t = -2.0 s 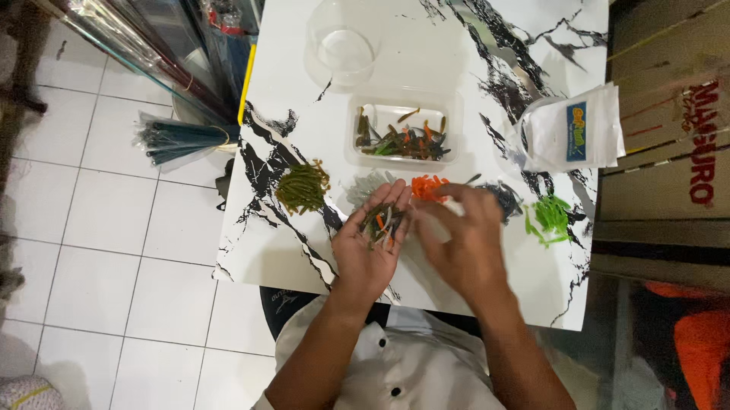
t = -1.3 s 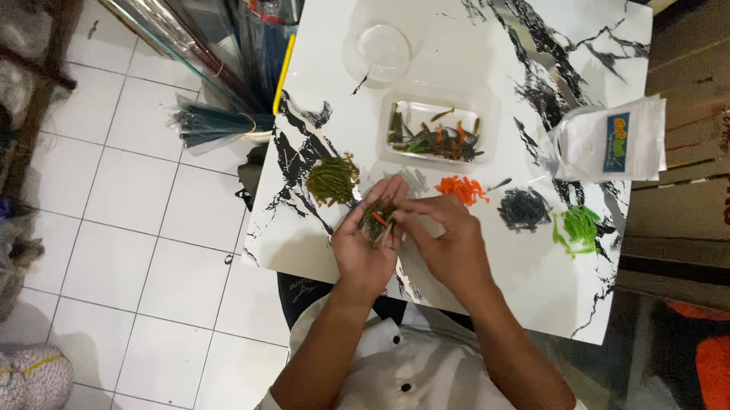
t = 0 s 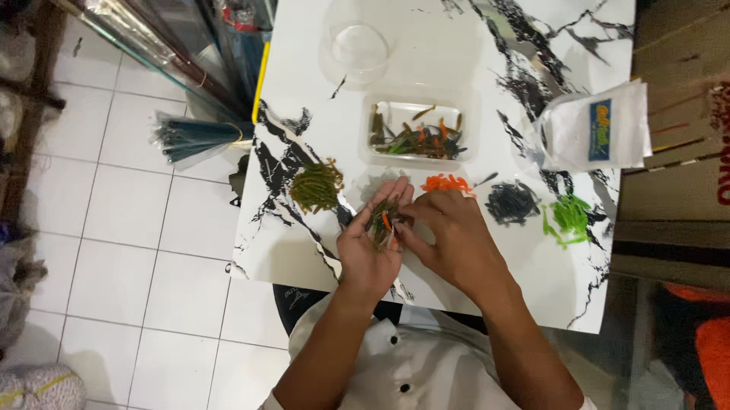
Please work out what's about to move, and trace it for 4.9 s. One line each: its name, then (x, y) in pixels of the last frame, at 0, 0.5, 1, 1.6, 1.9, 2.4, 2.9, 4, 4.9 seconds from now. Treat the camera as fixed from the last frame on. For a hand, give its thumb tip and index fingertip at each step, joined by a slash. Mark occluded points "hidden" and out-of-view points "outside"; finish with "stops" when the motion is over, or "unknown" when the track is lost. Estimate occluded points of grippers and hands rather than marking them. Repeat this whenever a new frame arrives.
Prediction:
handful of mixed soft lures: (382, 223) (418, 218) (445, 217) (450, 213) (451, 214) (452, 216) (468, 214) (340, 222) (338, 213)
orange soft lure: (387, 222) (422, 217) (448, 216) (452, 214) (453, 214) (454, 216) (472, 218) (341, 223) (343, 213)
left hand: (367, 203)/(389, 181) (404, 200)/(431, 178) (436, 198)/(460, 181) (444, 196)/(465, 179) (442, 195)/(463, 179) (444, 199)/(466, 181) (461, 198)/(486, 178) (324, 212)/(339, 183) (321, 202)/(336, 172)
right hand: (402, 224)/(402, 214) (487, 224)/(481, 209) (528, 208)/(523, 195) (515, 204)/(512, 191) (500, 203)/(496, 188) (516, 201)/(514, 191) (492, 238)/(503, 223) (389, 184)/(384, 175) (369, 233)/(365, 228)

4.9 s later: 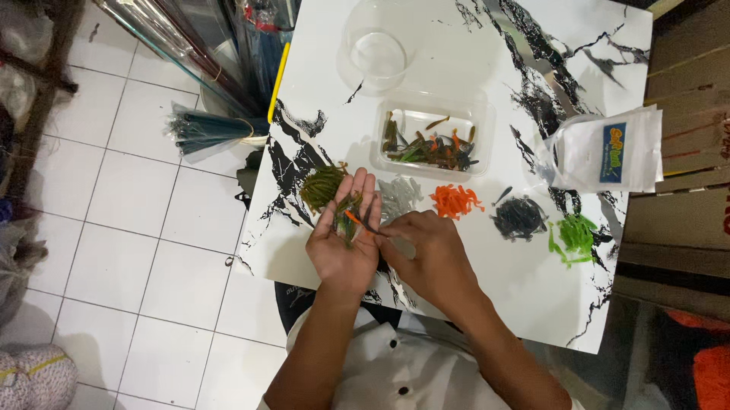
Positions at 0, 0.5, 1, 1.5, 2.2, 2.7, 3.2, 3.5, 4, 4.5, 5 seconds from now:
handful of mixed soft lures: (348, 218) (408, 216) (469, 222) (471, 226) (413, 211) (415, 218) (415, 217) (446, 224) (471, 224) stops
orange soft lure: (352, 218) (410, 215) (473, 225) (474, 230) (470, 202) hidden hidden hidden hidden hidden hidden
left hand: (332, 205)/(348, 176) (393, 201)/(417, 180) (457, 208)/(484, 190) (463, 213)/(489, 195) (400, 198)/(420, 174) (403, 205)/(426, 179) (402, 205)/(427, 180) (437, 204)/(462, 186) (464, 205)/(492, 191) (471, 207)/(496, 194) (470, 206)/(498, 194)
right hand: (379, 240)/(375, 235) (481, 223)/(481, 221) (547, 225)/(546, 220) (489, 250)/(492, 243) (475, 207)/(477, 201) (434, 247)/(434, 232) (441, 237)/(437, 224) (484, 238)/(481, 230) (520, 246)/(514, 241) (539, 216)/(537, 205) (534, 228)/(530, 213)

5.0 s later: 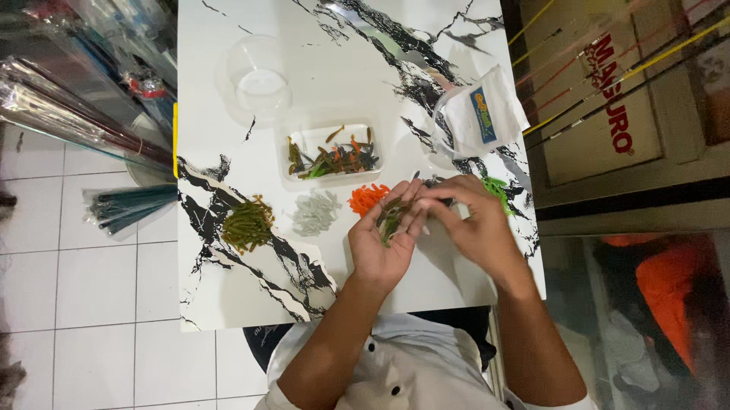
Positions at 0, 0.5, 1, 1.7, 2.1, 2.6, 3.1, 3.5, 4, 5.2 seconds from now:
handful of mixed soft lures: (391, 220) (386, 222) (395, 223) (394, 222) (394, 221) (394, 225) (358, 238) stops
dark grey soft lure: (415, 175) (415, 175) (415, 175) (415, 175) (415, 175) (415, 175) (415, 175) (408, 177) (398, 180) hidden
left hand: (379, 202)/(403, 184) (376, 207)/(399, 186) (387, 208)/(408, 191) (386, 200)/(410, 183) (385, 196)/(410, 179) (385, 202)/(410, 186) (348, 217)/(372, 196) stops
right hand: (423, 206)/(415, 194) (442, 187)/(441, 176) (418, 228)/(408, 213) (414, 222)/(409, 209) (440, 195)/(438, 191) (430, 199)/(423, 181) (430, 191)/(424, 178) (406, 188)/(411, 175) (398, 189)/(403, 184) (396, 190)/(396, 184)

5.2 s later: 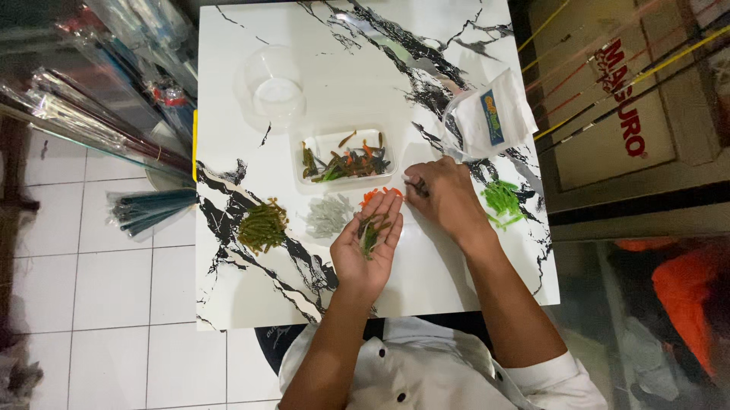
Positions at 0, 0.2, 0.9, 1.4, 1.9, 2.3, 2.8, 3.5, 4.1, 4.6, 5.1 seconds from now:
handful of mixed soft lures: (368, 235) (368, 235) (371, 232) (365, 238) (367, 237) (374, 234) (372, 231) (338, 236) (284, 258) (292, 259) (291, 264)
left hand: (357, 216)/(380, 193) (357, 216)/(378, 193) (359, 214)/(380, 193) (353, 219)/(373, 199) (355, 219)/(374, 198) (361, 215)/(383, 195) (360, 210)/(385, 189) (326, 218)/(348, 193) (263, 245)/(283, 213) (270, 242)/(291, 212) (273, 237)/(292, 211)
right hand: (408, 190)/(408, 184) (407, 191)/(406, 182) (404, 196)/(408, 176) (402, 212)/(408, 205) (409, 199)/(411, 199) (391, 215)/(387, 213) (389, 242)/(382, 230) (360, 242)/(357, 234) (290, 250)/(282, 240) (287, 264)/(286, 253) (283, 269)/(283, 259)

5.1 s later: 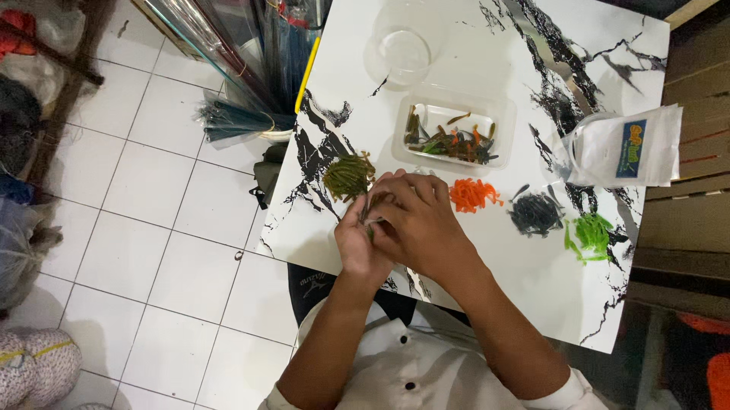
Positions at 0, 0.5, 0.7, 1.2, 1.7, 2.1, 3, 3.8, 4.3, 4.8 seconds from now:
handful of mixed soft lures: (367, 223) (361, 218) (355, 221) (346, 224) (325, 222) (323, 218) (323, 219) (332, 221) (330, 219) (323, 218)
left hand: (361, 191)/(385, 172) (340, 198)/(367, 175) (335, 200)/(361, 177) (328, 204)/(348, 184) (300, 201)/(326, 178) (298, 195)/(323, 171) (304, 195)/(326, 184) (317, 197)/(339, 182) (316, 192)/(341, 176) (306, 191)/(333, 173)
right hand: (374, 225)/(376, 216) (406, 191)/(403, 187) (399, 195)/(397, 180) (356, 203)/(354, 198) (346, 169)/(345, 161) (336, 210)/(327, 200) (335, 192)/(321, 188) (349, 202)/(340, 185) (347, 186)/(349, 179) (335, 182)/(336, 178)

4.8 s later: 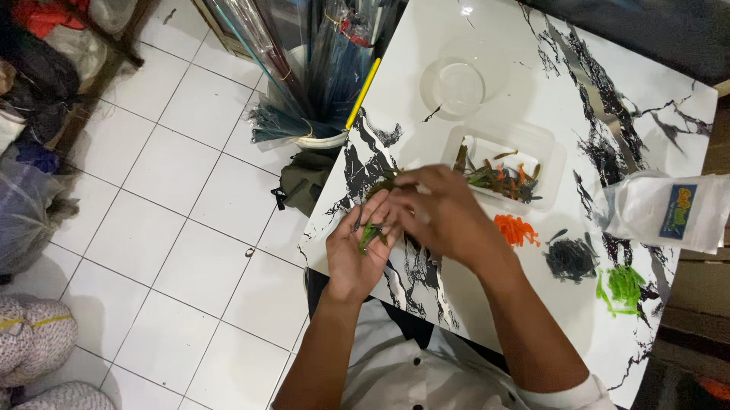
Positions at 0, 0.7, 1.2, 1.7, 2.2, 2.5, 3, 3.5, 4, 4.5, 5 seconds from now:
handful of mixed soft lures: (367, 235) (366, 234) (360, 239) (365, 241) (457, 255) (509, 269) (530, 276) (534, 284) (549, 287) (544, 277) (546, 284)
dark grey soft lure: (357, 222) (355, 223) (347, 229) (352, 231) (449, 238) (503, 251) (527, 256) (580, 255) (643, 255) hidden hidden
left hand: (357, 206)/(383, 192) (355, 208)/(381, 190) (346, 214)/(376, 195) (351, 217)/(380, 198) (457, 225)/(484, 212) (513, 238)/(542, 237) (538, 247)/(563, 247) (540, 256)/(556, 267) (565, 256)/(590, 262) (550, 245)/(577, 245) (550, 243)/(581, 249)
right hand: (395, 204)/(394, 199) (394, 220)/(390, 211) (407, 201)/(407, 191) (405, 212)/(395, 199) (483, 252)/(481, 248) (560, 279)/(552, 277) (622, 274)/(614, 266) (606, 277)/(599, 257) (634, 276)/(626, 267) (643, 288)/(634, 267) (585, 299)/(583, 287)

